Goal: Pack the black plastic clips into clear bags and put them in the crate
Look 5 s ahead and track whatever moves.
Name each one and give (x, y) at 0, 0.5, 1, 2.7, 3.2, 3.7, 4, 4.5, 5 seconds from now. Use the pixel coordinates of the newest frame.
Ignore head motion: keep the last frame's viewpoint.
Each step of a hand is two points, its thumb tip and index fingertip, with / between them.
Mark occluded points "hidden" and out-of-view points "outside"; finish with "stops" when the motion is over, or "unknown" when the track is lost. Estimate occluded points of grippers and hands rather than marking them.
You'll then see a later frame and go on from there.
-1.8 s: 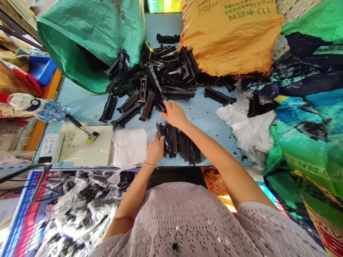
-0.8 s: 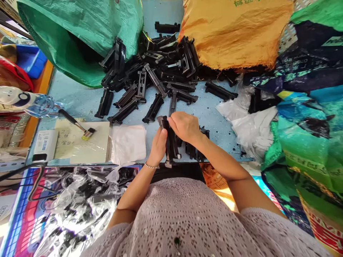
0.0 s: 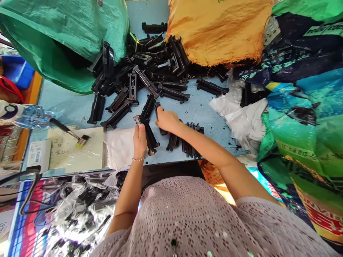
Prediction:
black plastic clip: (147, 134) (162, 140) (152, 140) (134, 147) (72, 233) hidden hidden hidden hidden
black plastic clip: (160, 119) (169, 129) (169, 129) (169, 129) (169, 129) (167, 128) (162, 130) (132, 136) (133, 138)
clear plastic bag: hidden hidden (122, 149) (124, 147) (76, 235) hidden hidden hidden hidden
left hand: (142, 124)/(147, 126) (164, 130)/(159, 127) (135, 141)/(139, 136) (144, 166)/(145, 151) (79, 234)/(80, 232) (111, 191)/(114, 192) (135, 146)/(134, 147) (125, 148)/(117, 150) (114, 154)/(120, 146)
right hand: (156, 120)/(158, 112) (195, 142)/(194, 130) (158, 156)/(157, 146) (139, 163)/(140, 153) (173, 126)/(165, 124) (167, 140)/(172, 134) (167, 140)/(166, 138) (136, 142)/(134, 142) (136, 144)/(136, 144)

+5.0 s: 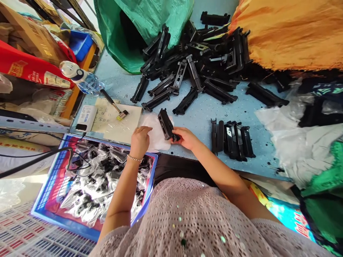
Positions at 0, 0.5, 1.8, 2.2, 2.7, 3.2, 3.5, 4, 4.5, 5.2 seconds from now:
black plastic clip: (167, 126) (166, 139) hidden hidden hidden hidden hidden hidden hidden hidden
black plastic clip: (218, 136) (218, 136) (210, 139) (182, 128) (164, 123) (165, 133) (160, 134) (93, 170) hidden hidden
black plastic clip: (232, 140) (232, 140) (232, 140) (232, 140) (232, 140) (232, 140) (232, 140) (232, 140) (230, 139) (200, 141)
clear plastic bag: hidden hidden (156, 132) (156, 132) (156, 132) (156, 132) (156, 133) (100, 173) hidden hidden
left hand: (147, 135)/(153, 130) (148, 142)/(151, 128) unknown
right hand: (171, 132)/(169, 132) (173, 137)/(168, 133) (219, 130)/(207, 128) (190, 136)/(187, 128) (168, 130)/(166, 132) (171, 141)/(171, 128) (168, 152)/(163, 145) (173, 153)/(169, 149) (221, 137)/(217, 135) (209, 130)/(200, 128)

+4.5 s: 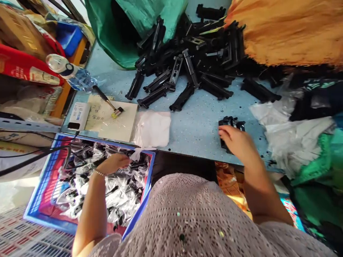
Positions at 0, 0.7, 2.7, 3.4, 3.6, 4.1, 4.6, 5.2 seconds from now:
black plastic clip: (226, 133) (197, 137) hidden hidden hidden hidden hidden hidden
black plastic clip: (240, 128) (240, 128) (237, 136) (202, 123) (164, 121) (163, 129) (158, 127) (111, 180)
clear plastic bag: hidden hidden (152, 129) (155, 128) (153, 128) (152, 128) (154, 127) (127, 175)
left hand: (130, 159)/(125, 163) (157, 129)/(152, 129) (128, 159)/(123, 164) (158, 126)/(155, 128) (154, 131)/(157, 129) (142, 134)/(149, 128) (157, 145)/(167, 130) (126, 177)/(129, 174)
right hand: (218, 132)/(214, 130) (206, 126)/(197, 124) (238, 130)/(230, 123) (203, 134)/(198, 131) (170, 128)/(166, 129) (171, 131)/(168, 136) (163, 136)/(168, 121) (174, 143)/(172, 143)

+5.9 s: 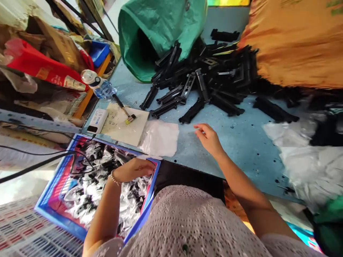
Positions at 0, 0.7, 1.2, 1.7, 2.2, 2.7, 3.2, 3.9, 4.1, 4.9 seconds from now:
black plastic clip: (192, 111) (210, 134) (212, 146) (257, 151) stops
black plastic clip: (227, 104) (227, 104) (227, 104) (213, 124) (209, 130) (215, 147) (243, 149) stops
black plastic clip: (275, 111) (275, 111) (275, 111) (275, 111) (275, 111) (278, 107) (222, 126) (194, 143) (201, 146) (207, 148)
black plastic clip: hidden (233, 94) (233, 94) (233, 94) (233, 94) (233, 94) (233, 94) (231, 90) (227, 93) (214, 122)
left hand: (150, 169)/(154, 167) (218, 129)/(212, 131) (214, 138)/(208, 129) (211, 120)/(213, 120) (209, 122)/(208, 126) (210, 148)/(207, 133) (228, 130)/(226, 122) (198, 140)/(189, 129) (201, 142)/(197, 130) (206, 120)/(204, 124)
right hand: (196, 131)/(193, 129) (220, 120)/(219, 125) (222, 122)/(218, 128) (224, 126)/(214, 135) (213, 135)/(210, 141) (278, 102)/(273, 99) (244, 115)/(235, 124) (228, 100)/(225, 98) (230, 97)/(229, 96) (212, 110)/(209, 123)

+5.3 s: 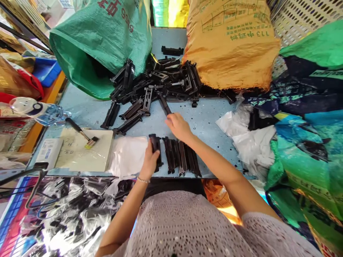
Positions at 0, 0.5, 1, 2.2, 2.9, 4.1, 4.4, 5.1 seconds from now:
black plastic clip: (155, 151) (172, 135) (172, 135) (172, 135) (172, 135) (172, 135) (172, 135) (165, 133)
black plastic clip: (165, 106) (151, 128) (148, 136) (167, 147) (140, 143) (109, 208) hidden hidden
clear plastic bag: hidden hidden hidden (128, 158) (125, 161) (103, 216) hidden hidden
left hand: (160, 150)/(154, 139) (157, 128)/(148, 120) (154, 133)/(152, 127) (158, 148)/(157, 140) (123, 158)/(129, 154) (117, 209)/(118, 201) unknown
right hand: (164, 123)/(166, 123) (161, 137)/(161, 134) (156, 146)/(161, 147) (170, 161)/(168, 148) (140, 152)/(141, 152) (147, 168)/(146, 163) (155, 165)/(152, 162) (167, 125)/(161, 126)

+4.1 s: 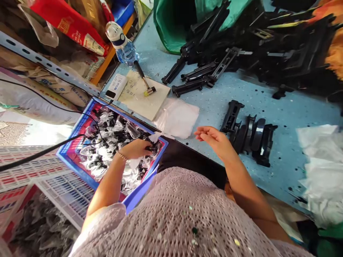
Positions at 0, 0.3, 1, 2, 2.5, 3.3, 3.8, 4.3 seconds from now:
black plastic clip: (241, 137) (241, 137) (241, 137) (241, 137) (241, 137) (212, 108) (206, 109) (195, 110)
black plastic clip: (231, 118) (231, 118) (221, 113) (191, 128) (163, 158) hidden hidden hidden
clear plastic bag: (178, 119) (178, 119) (180, 117) (183, 116) (162, 154) hidden hidden hidden
right hand: (200, 135)/(196, 130) (205, 137)/(200, 133) (231, 104)/(222, 103) (195, 133)/(194, 137) (209, 144)/(200, 138) (218, 122)/(212, 120) (210, 121)/(200, 118) (200, 119)/(192, 120)

